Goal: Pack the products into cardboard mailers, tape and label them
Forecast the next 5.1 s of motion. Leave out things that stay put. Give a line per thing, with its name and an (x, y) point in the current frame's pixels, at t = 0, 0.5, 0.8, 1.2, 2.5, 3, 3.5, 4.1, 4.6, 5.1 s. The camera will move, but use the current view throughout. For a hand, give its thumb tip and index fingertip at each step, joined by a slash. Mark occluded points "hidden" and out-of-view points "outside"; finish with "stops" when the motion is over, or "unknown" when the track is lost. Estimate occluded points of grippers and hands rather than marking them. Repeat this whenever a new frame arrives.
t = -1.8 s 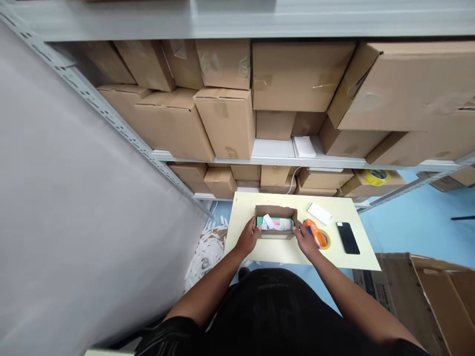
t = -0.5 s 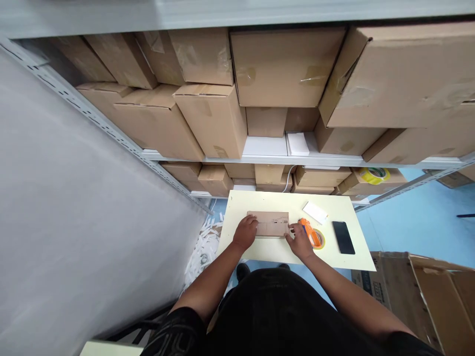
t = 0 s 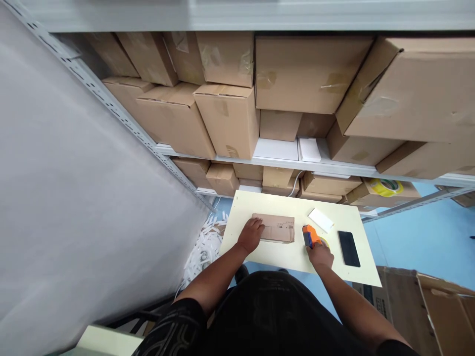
orange and blue tape dispenser: (313, 237) (309, 238) (273, 228) (273, 227) (272, 225) (274, 225) (289, 225) (327, 233) (314, 233) (314, 255)
left hand: (260, 230)/(266, 228) (260, 230)/(265, 226) (259, 229)/(262, 227) (257, 217)/(261, 221) (250, 224)/(250, 226) (264, 244)/(262, 214) stops
right hand: (307, 244)/(311, 246) (315, 238)/(315, 248) (275, 225)/(285, 232) (273, 224)/(284, 229) (269, 220)/(279, 226) (268, 220)/(279, 224) (283, 220)/(295, 227) (323, 229)/(335, 237) (305, 227)/(317, 233) (315, 242)/(316, 255)

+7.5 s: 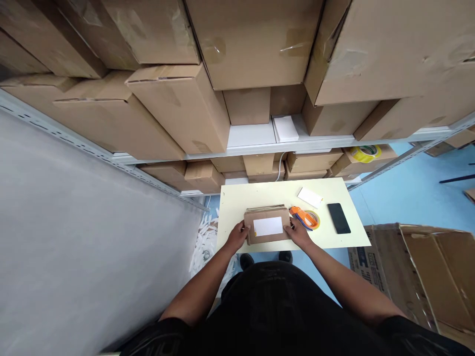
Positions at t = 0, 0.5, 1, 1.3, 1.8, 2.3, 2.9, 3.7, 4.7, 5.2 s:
small cardboard mailer box: (267, 224) (266, 218) (270, 216) (267, 213) (269, 214) (268, 217) (262, 214) (266, 215) (263, 216) (267, 210)
orange and blue tape dispenser: (304, 218) (303, 216) (306, 218) (312, 225) (310, 233) (313, 253) (301, 254) hidden (294, 233) (294, 223)
left hand: (250, 225)/(249, 220) (246, 222)/(247, 220) (274, 219)/(275, 217) (300, 213)/(300, 213) (290, 211)/(292, 213) (290, 212)/(290, 211) (282, 214)/(283, 212) (265, 212)/(278, 203) (260, 243)/(262, 215) (271, 232)/(264, 210)
right hand: (286, 226)/(284, 221) (297, 222)/(298, 216) (306, 224)/(307, 223) (315, 232)/(315, 233) (310, 235)/(318, 244) (310, 245)/(308, 257) (299, 243)/(295, 254) unknown

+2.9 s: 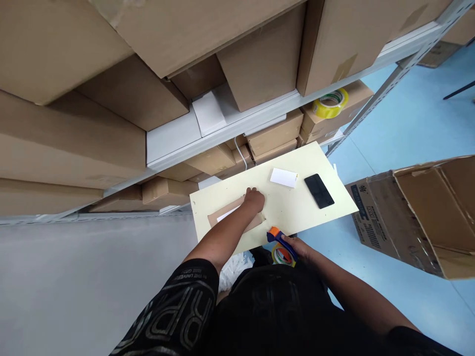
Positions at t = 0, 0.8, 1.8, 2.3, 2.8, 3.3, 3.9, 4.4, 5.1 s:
small cardboard mailer box: (235, 217) (232, 222) (233, 221) (236, 212) (241, 213) (228, 214) (229, 208) stops
orange and blue tape dispenser: (282, 247) hidden (270, 229) (269, 217) (267, 248) (263, 214) (261, 241) (255, 207) (258, 239)
left hand: (256, 209)/(259, 205) (231, 219)/(243, 204) (237, 249)/(232, 220) (246, 234)/(233, 214) (256, 234)/(241, 216) (238, 229)/(233, 210) (243, 220)/(231, 203) (242, 234)/(235, 211) (250, 224)/(234, 207)

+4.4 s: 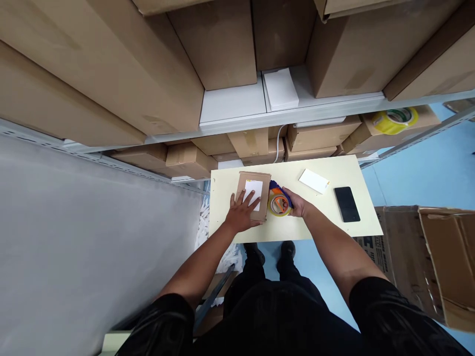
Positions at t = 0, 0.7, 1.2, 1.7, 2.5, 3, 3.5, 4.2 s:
orange and blue tape dispenser: (280, 200) (274, 233) (283, 203) (276, 227) (281, 199) (280, 241) (269, 234) (300, 206)
left hand: (261, 223)/(259, 198) (273, 215)/(259, 194) (254, 212)/(251, 189) (265, 209)/(252, 189) (262, 220)/(258, 194) (267, 214)/(258, 189) unknown
right hand: (282, 188)/(277, 198) (281, 223)/(271, 228) (282, 190)/(279, 199) (285, 216)/(273, 221) (283, 190)/(278, 198) (279, 224)/(276, 233) (266, 224)/(270, 230) (298, 215)/(301, 208)

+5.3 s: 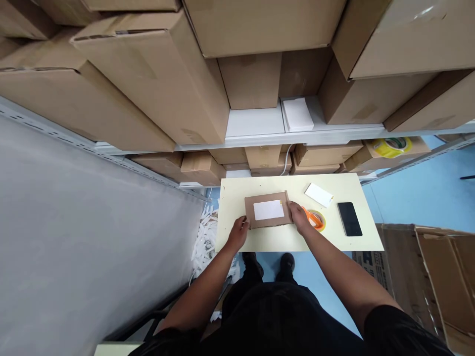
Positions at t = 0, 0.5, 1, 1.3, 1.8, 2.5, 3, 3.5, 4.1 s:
left hand: (247, 219)/(248, 217) (242, 225)/(247, 221) (244, 220)/(245, 214) (242, 226)/(244, 221) (241, 215)/(246, 212) (314, 199)/(311, 198) (311, 190)/(305, 188) (309, 189)/(306, 192) (310, 190)/(310, 188)
right hand: (289, 204)/(286, 204) (296, 224)/(289, 224) (291, 215)/(287, 214) (292, 226)/(289, 228) (293, 235)/(291, 240) (331, 216)/(326, 220) (337, 218)/(332, 222) (334, 217)/(329, 220) (333, 214)/(327, 217)

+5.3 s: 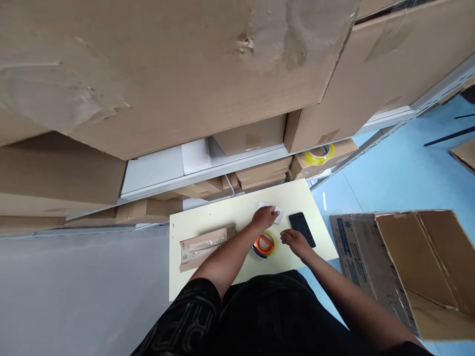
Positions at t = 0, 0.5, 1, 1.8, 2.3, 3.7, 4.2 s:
white shipping label: (273, 213) (261, 210) (254, 211) (226, 216) (222, 209) (188, 262) (187, 262)
left hand: (277, 213)/(274, 216) (251, 204)/(251, 208) (245, 206)/(246, 211) (220, 211)/(220, 215) (219, 230)/(222, 224) (156, 276)/(166, 274) (153, 282)/(169, 275)
right hand: (281, 234)/(279, 236) (268, 218)/(268, 212) (262, 219)/(262, 203) (263, 220)/(263, 203) (219, 236)/(219, 221) (193, 267)/(204, 267) (193, 266)/(203, 262)

